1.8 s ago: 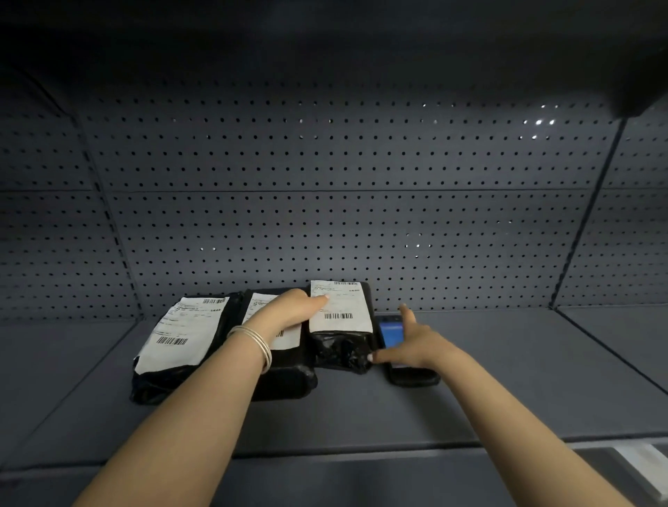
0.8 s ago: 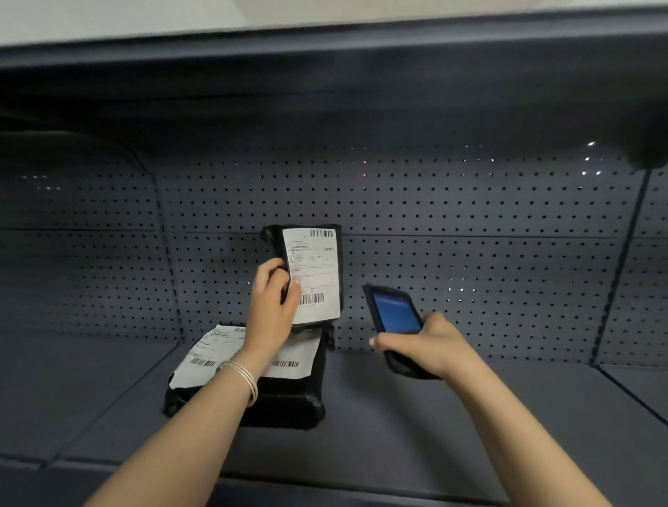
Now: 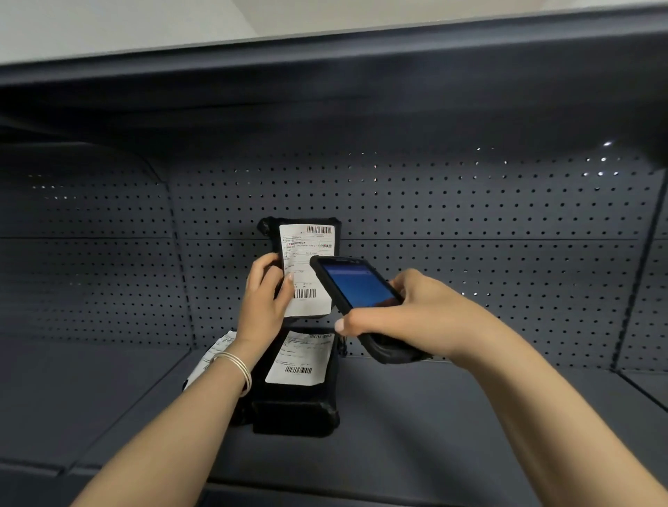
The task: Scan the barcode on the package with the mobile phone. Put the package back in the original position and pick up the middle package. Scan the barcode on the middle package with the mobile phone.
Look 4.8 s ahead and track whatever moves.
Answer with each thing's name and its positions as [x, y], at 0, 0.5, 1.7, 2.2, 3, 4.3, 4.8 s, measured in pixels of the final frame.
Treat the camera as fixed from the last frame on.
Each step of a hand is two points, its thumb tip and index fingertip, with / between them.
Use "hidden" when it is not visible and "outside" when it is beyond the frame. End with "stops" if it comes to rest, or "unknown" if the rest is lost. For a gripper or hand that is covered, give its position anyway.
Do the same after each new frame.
black package with white label: [305, 270] [304, 272] [378, 378] [376, 387] stops
boxy black package with white label: [299, 379] [299, 379] [299, 379] [299, 379] [270, 311] [274, 311] [298, 366]
black mobile phone: [367, 307] [369, 298] [391, 307] [366, 314] [324, 320] [317, 309] [332, 319]
left hand: [288, 276]/[287, 288] [290, 273]/[287, 288] [360, 344]/[345, 339] [281, 347]/[258, 350] [257, 300]/[254, 320] [256, 299]/[253, 321] [279, 332]/[267, 350]
right hand: [337, 324]/[376, 306] [338, 318]/[374, 291] [363, 324]/[409, 275] [339, 329]/[393, 282] [302, 343]/[344, 326] [287, 324]/[346, 287] [304, 333]/[357, 282]

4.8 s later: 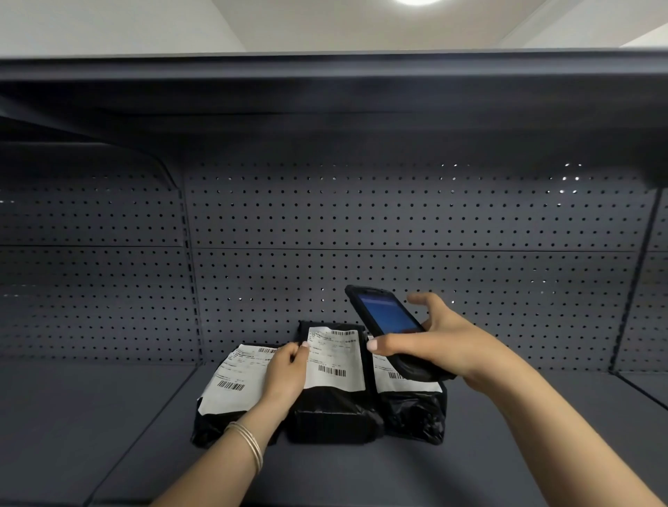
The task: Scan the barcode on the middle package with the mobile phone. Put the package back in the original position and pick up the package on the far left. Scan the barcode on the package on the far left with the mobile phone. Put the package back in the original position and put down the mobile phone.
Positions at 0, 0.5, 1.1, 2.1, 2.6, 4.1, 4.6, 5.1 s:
boxy black package with white label: [334, 379] [339, 396] stops
black package with wide white label: [236, 393] [236, 393] [250, 393] [232, 316] [237, 318] [256, 391] stops
black mobile phone: [398, 331] [396, 333] [327, 352] [289, 346] [299, 350] [336, 350] [380, 343] [475, 346]
left hand: [306, 344]/[297, 364] [291, 344]/[284, 347] [233, 366]/[223, 393] [212, 319]/[203, 338] [218, 319]/[208, 338] [240, 356]/[221, 346] [304, 317]/[284, 296] [381, 320]/[358, 300]
right hand: [368, 346]/[399, 293] [366, 352]/[395, 294] [291, 369]/[337, 316] [249, 366]/[306, 357] [258, 373]/[306, 354] [311, 379]/[348, 331] [357, 371]/[393, 324] [462, 369]/[486, 327]

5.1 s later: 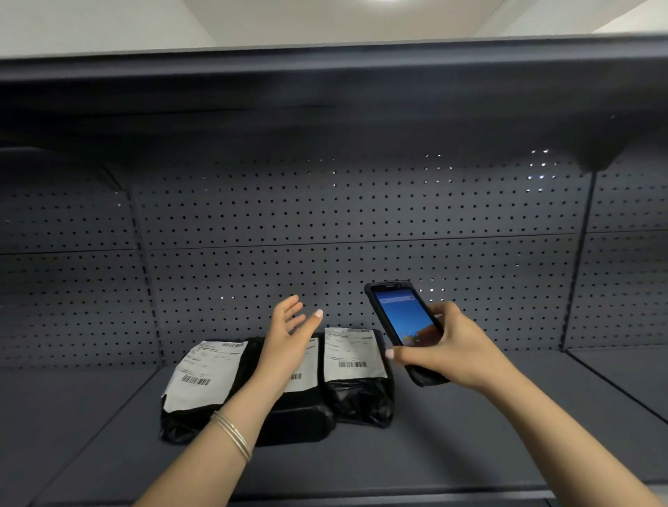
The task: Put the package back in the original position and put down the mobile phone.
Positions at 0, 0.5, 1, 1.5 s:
black mobile phone: [408, 330] [430, 358] [427, 388] [425, 393]
left hand: [323, 311]/[304, 293] [358, 326]/[341, 308] [352, 333]/[338, 317] [349, 332]/[337, 316]
right hand: [392, 353]/[422, 312] [415, 378]/[445, 349] [411, 411]/[439, 383] [409, 404]/[443, 377]

